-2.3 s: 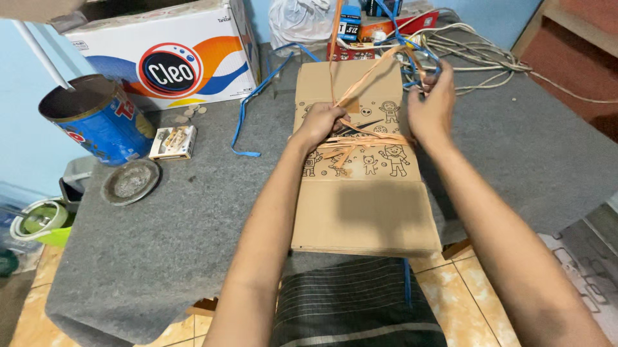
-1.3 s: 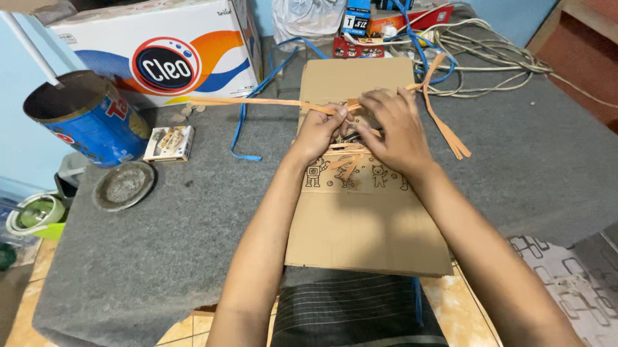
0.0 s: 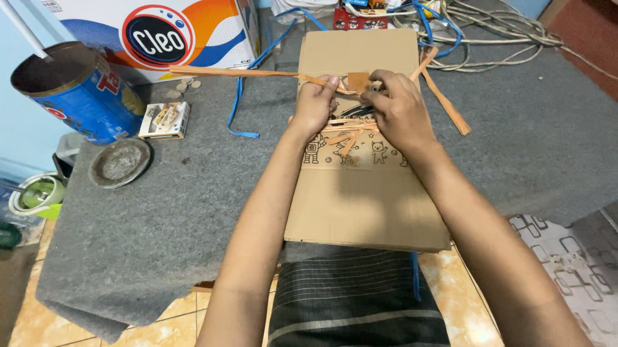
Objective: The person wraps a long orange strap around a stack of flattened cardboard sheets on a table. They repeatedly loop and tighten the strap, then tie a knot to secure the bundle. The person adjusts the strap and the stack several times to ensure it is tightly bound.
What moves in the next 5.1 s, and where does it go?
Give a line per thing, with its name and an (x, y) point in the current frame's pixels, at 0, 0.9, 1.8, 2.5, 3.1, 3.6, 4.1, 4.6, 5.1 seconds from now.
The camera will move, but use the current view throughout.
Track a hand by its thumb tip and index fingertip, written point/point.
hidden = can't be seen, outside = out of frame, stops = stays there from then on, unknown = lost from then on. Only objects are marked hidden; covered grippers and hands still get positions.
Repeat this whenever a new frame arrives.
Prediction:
long orange strap: (350, 120) (362, 117) stops
left hand: (336, 77)/(344, 89) (328, 72)/(348, 74) (348, 82)/(353, 98) (355, 93)/(358, 93) (348, 76)/(351, 92) (326, 68)/(346, 87) (324, 75)/(343, 85) (311, 61)/(346, 79) (312, 68)/(321, 100)
right hand: (373, 105)/(366, 97) (409, 42)/(402, 52) (407, 29)/(418, 25) (333, 61)/(329, 58) (353, 67)/(355, 68) (415, 33)/(419, 24) (433, 51)/(429, 34) (382, 97)/(384, 95) (406, 109)/(415, 108)

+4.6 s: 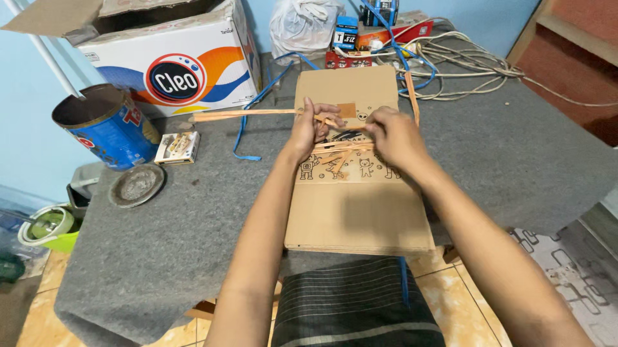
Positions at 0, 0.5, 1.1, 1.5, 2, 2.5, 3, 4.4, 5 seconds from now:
left hand: (307, 98)/(337, 113) (308, 104)/(316, 131) (316, 124)/(315, 120) (318, 131)/(293, 110) (332, 131)/(331, 130) (328, 129)/(334, 124) (339, 128)/(328, 132) (320, 109)/(329, 114) (336, 117)/(342, 126)
right hand: (368, 125)/(370, 124) (390, 136)/(398, 135) (372, 135)/(381, 133) (366, 124)/(373, 121) (370, 125)/(374, 124) (372, 124)/(377, 123) (390, 131)/(403, 132) (411, 103)/(399, 108) (376, 116)/(371, 124)

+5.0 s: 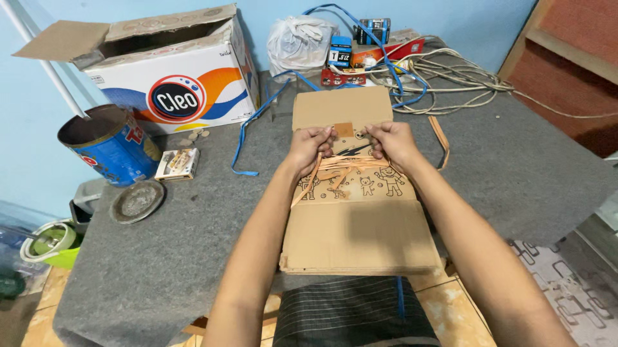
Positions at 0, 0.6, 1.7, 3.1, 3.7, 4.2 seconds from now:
left hand: (329, 128)/(335, 138) (345, 134)/(347, 144) (350, 145)/(352, 138) (345, 135)/(347, 141) (346, 143)/(349, 130) (347, 148)/(349, 131)
right hand: (368, 127)/(364, 135) (362, 127)/(355, 116) (347, 137)/(348, 141) (353, 150)/(359, 149) (349, 141)/(349, 143) (356, 130)/(356, 135)

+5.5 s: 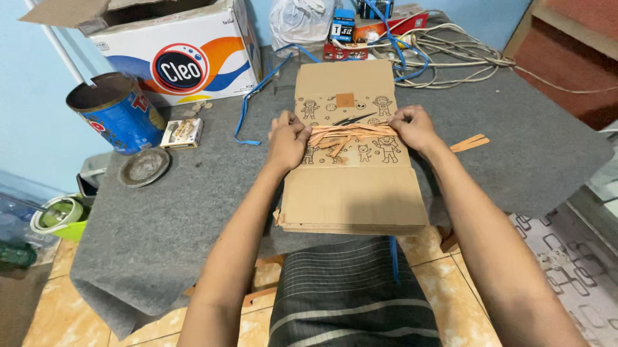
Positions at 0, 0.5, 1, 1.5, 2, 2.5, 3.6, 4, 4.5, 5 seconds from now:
stack of flattened cardboard sheets: (349, 146) (354, 141) (351, 146) (356, 152) (403, 74) (482, 26) (466, 54) stops
long orange strap: (348, 131) (479, 27) stops
left hand: (309, 130)/(306, 136) (316, 116)/(289, 113) (293, 122)/(281, 136) (314, 149)/(312, 159) (341, 96)/(337, 96) (409, 72)/(395, 85) (419, 75)/(408, 59) (413, 75)/(401, 69) (411, 74)/(396, 72) (401, 69)/(391, 58)
right hand: (390, 121)/(396, 125) (394, 102)/(411, 94) (401, 115)/(417, 116) (392, 151)/(406, 163) (451, 128)/(443, 113) (508, 78)/(507, 67) (493, 85)/(513, 67) (501, 84)/(514, 69) (515, 78)/(513, 73) (518, 68)/(497, 65)

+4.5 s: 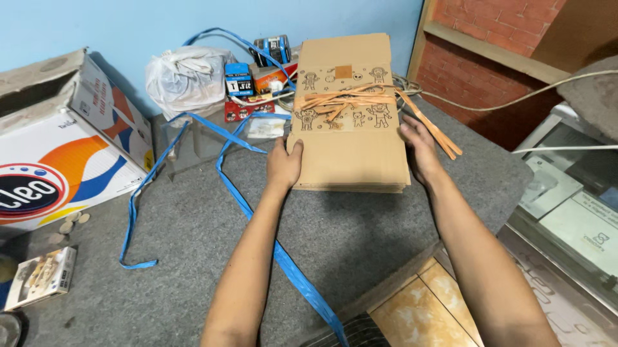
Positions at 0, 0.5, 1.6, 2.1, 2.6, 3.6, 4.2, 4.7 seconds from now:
stack of flattened cardboard sheets: (348, 111) (339, 127) (227, 240) (220, 240) stops
long orange strap: (346, 99) (346, 99) (346, 99) (225, 209) (232, 211) stops
left hand: (300, 141)/(286, 137) (278, 153)/(266, 140) (178, 254)/(146, 241) (186, 204)/(184, 201) (207, 221)/(199, 217) (182, 206)/(181, 204) (210, 219)/(207, 211) (189, 216)/(180, 206)
right hand: (404, 127)/(401, 116) (401, 128)/(381, 122) (270, 204)/(285, 192) (233, 198)/(239, 189) (243, 198)/(241, 195) (251, 186)/(251, 184) (245, 203)/(232, 199) (250, 191)/(242, 176)

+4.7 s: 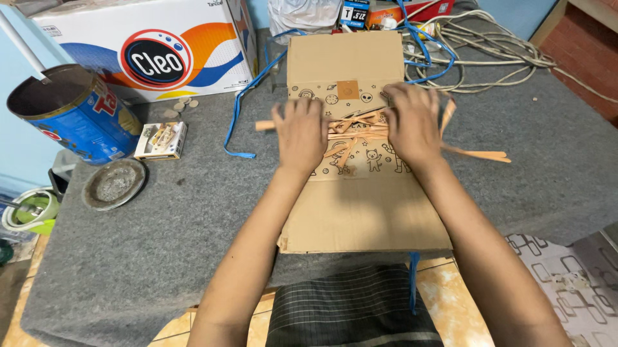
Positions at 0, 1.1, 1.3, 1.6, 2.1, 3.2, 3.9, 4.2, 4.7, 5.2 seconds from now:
left hand: (325, 117)/(320, 105) (343, 129)/(338, 125) (335, 123)/(333, 121) (304, 122)/(303, 110) (331, 118)/(327, 115) (326, 114)/(324, 114) (326, 109)/(321, 108) (286, 101)/(285, 104) (321, 121)/(326, 112) (339, 119)/(327, 117)
right hand: (389, 111)/(388, 93) (373, 121)/(374, 117) (380, 115)/(384, 115) (402, 102)/(404, 102) (370, 118)/(375, 115) (369, 120)/(374, 116) (369, 117)/(373, 107) (391, 112)/(391, 106) (379, 114)/(385, 103) (383, 109)/(383, 101)

